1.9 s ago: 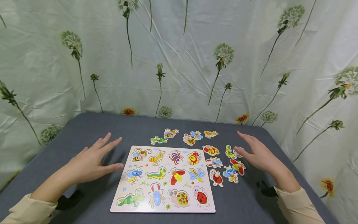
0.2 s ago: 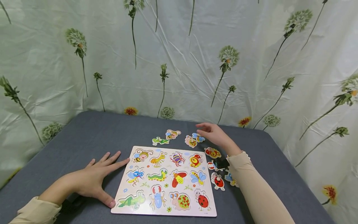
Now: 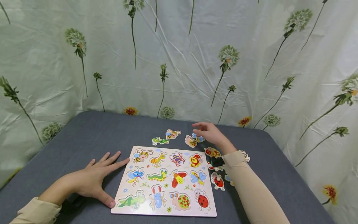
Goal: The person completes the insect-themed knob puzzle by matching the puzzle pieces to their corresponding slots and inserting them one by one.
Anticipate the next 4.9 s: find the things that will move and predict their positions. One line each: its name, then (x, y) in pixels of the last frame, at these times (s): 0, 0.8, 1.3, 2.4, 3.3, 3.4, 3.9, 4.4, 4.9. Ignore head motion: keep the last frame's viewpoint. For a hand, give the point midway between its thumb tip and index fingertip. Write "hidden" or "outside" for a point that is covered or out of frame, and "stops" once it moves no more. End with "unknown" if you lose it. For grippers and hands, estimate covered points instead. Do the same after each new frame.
right hand: (191, 129) (179, 129) (174, 131) (169, 134) (169, 134) (169, 134) (171, 134) (170, 133) (167, 135)

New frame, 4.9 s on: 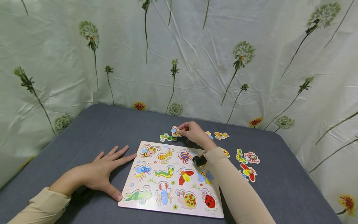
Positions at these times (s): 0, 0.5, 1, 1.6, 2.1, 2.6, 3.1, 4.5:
bee puzzle piece: (177, 131) (171, 135) (164, 138) (155, 143) (149, 148) stops
right hand: (176, 132) (170, 136) (163, 139) (153, 144) (148, 148) (146, 151) stops

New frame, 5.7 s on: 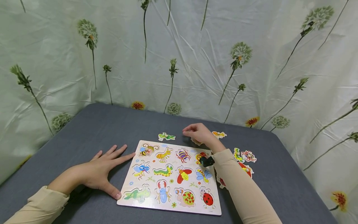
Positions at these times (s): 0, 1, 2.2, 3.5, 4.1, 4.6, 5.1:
orange ant puzzle piece: (220, 134) (220, 134) (217, 135) (216, 136) (213, 135) (209, 135) (203, 135)
right hand: (181, 133) (213, 130) (217, 134) (216, 136) (213, 134) (208, 133) (203, 134)

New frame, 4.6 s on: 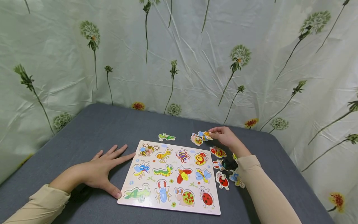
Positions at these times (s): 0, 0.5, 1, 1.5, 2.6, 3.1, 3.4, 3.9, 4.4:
orange ant puzzle piece: (209, 135) (204, 136) (197, 138) (187, 144) (169, 153) (162, 156) stops
right hand: (208, 133) (203, 134) (196, 137) (186, 143) (166, 152) (161, 156) stops

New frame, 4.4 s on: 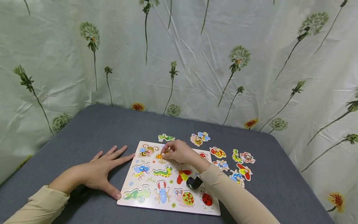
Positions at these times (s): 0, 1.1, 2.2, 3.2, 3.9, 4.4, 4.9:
right hand: (160, 157) (168, 153) (198, 142) (220, 144) (234, 156) (240, 160) (236, 163)

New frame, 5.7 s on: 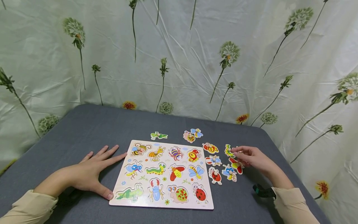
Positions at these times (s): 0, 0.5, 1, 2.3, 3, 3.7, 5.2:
striped spider puzzle piece: (237, 151) (238, 152) (237, 151) (242, 152) (242, 153) (241, 150) (210, 144)
right hand: (232, 154) (240, 151) (239, 152) (243, 154) (242, 154) (242, 152) (211, 145)

